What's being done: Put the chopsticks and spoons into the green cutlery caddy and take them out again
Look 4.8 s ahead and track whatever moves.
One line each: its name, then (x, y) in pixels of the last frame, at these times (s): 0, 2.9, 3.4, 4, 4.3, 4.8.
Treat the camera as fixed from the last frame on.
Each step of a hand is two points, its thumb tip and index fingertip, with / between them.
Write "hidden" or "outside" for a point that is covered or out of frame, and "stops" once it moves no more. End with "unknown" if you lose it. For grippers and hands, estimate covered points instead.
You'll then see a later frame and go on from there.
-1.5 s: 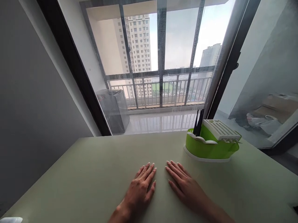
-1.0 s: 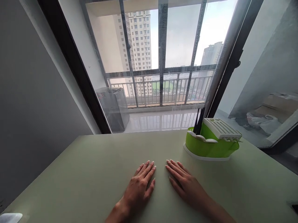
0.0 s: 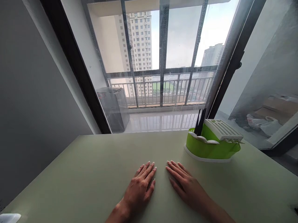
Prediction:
green cutlery caddy: (213, 143) (211, 145) (193, 151) (168, 161) stops
bunch of black chopsticks: (200, 123) (200, 123) (177, 132) (152, 143) stops
bunch of white spoons: (202, 138) (202, 138) (176, 149) (145, 163) stops
left hand: (154, 182)/(159, 167) (153, 183)/(159, 169) (153, 182)/(158, 166) (135, 165)/(145, 154) (123, 147)/(135, 145) (160, 130)/(158, 131)
right hand: (172, 181)/(165, 168) (234, 151)/(228, 150) unknown

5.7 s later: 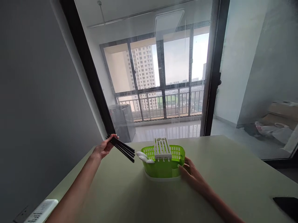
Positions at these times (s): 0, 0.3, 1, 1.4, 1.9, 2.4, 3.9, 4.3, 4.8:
bunch of black chopsticks: (121, 147) (97, 196) (93, 203) (91, 207) stops
bunch of white spoons: (144, 158) (144, 158) (144, 158) (144, 158) (149, 157) (149, 158) (115, 205) (114, 201) (114, 201)
left hand: (114, 136)/(114, 135) (116, 170)/(109, 169) unknown

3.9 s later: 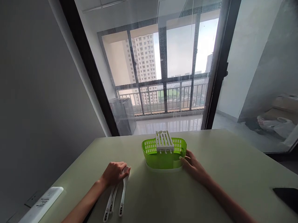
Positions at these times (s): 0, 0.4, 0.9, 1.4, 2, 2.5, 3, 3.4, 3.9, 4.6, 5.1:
green cutlery caddy: (164, 153) (164, 153) (160, 151) (124, 145) (120, 145) stops
left hand: (130, 168)/(124, 173) (140, 160)/(141, 153) (155, 157)/(152, 151) (118, 149)/(116, 149) (127, 176)/(114, 160) unknown
right hand: (182, 158)/(180, 149) (182, 158)/(180, 149) (180, 162)/(180, 150) (178, 166)/(178, 152) (179, 165)/(177, 155) (179, 171)/(175, 165) stops

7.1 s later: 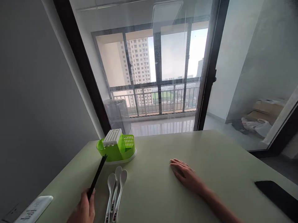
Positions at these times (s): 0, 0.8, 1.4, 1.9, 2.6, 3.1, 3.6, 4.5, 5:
green cutlery caddy: (116, 147) (116, 147) (116, 147) (116, 147) (116, 147) (116, 147) (116, 147) (117, 147) (131, 146)
bunch of black chopsticks: (94, 183) (160, 187) (161, 197) stops
bunch of white spoons: (115, 191) (115, 191) (115, 191) (117, 186) (143, 176) (182, 180) (184, 186) (189, 196) (189, 196)
left hand: (94, 195)/(97, 193) (155, 194)/(157, 188) (143, 181)/(134, 175) (118, 190)/(112, 184) (139, 185)/(141, 178) (177, 203)/(179, 181) (188, 201)/(184, 182) (129, 143)/(122, 134) (136, 141)/(134, 135)
right hand: (174, 172)/(169, 165) (170, 181)/(164, 166) (169, 179)/(164, 164) (170, 176)/(166, 163) (172, 170)/(167, 161) (183, 158)/(173, 159) (176, 164)/(174, 167) (186, 156)/(183, 161) (185, 156)/(183, 161)

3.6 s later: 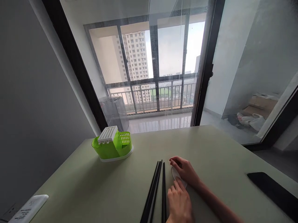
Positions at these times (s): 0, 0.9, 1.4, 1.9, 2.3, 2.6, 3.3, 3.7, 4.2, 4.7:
green cutlery caddy: (112, 145) (112, 145) (127, 144) (160, 140) stops
bunch of white spoons: (179, 181) (185, 190) stops
left hand: (182, 195)/(179, 177) (124, 140)/(117, 132) (131, 139)/(129, 133) (170, 139)/(166, 131) (142, 149)/(141, 143) (134, 155)/(135, 154) (140, 168)/(142, 172) (140, 169)/(142, 173) (140, 170)/(142, 174) (148, 175)/(145, 176)
right hand: (171, 160)/(169, 163) (181, 152)/(179, 157) (180, 152)/(178, 156) (180, 153)/(178, 157) (181, 153)/(178, 158) (180, 153)/(179, 159) stops

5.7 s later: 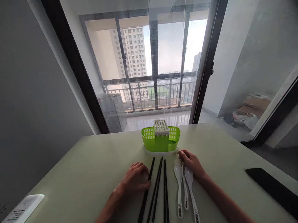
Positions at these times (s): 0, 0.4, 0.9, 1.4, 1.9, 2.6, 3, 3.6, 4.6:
pair of black chopsticks: (147, 189) (142, 170) (138, 167) (142, 158) (157, 140) (155, 131) (156, 126) (160, 115) (149, 123)
left hand: (148, 183)/(148, 176) (143, 171)/(143, 170) (139, 167)/(140, 167) (141, 160)/(141, 162) (158, 141)/(159, 146) (158, 132)/(159, 138) (157, 129)/(158, 132) (147, 127)/(148, 129) (150, 123)/(150, 123)
right hand: (180, 151)/(178, 156) (180, 151)/(178, 156) (180, 151)/(177, 156) (179, 150)/(178, 156) (160, 126)/(156, 131) (156, 116)/(155, 125) (163, 108)/(162, 115) (165, 108)/(165, 113) (159, 113)/(161, 106)

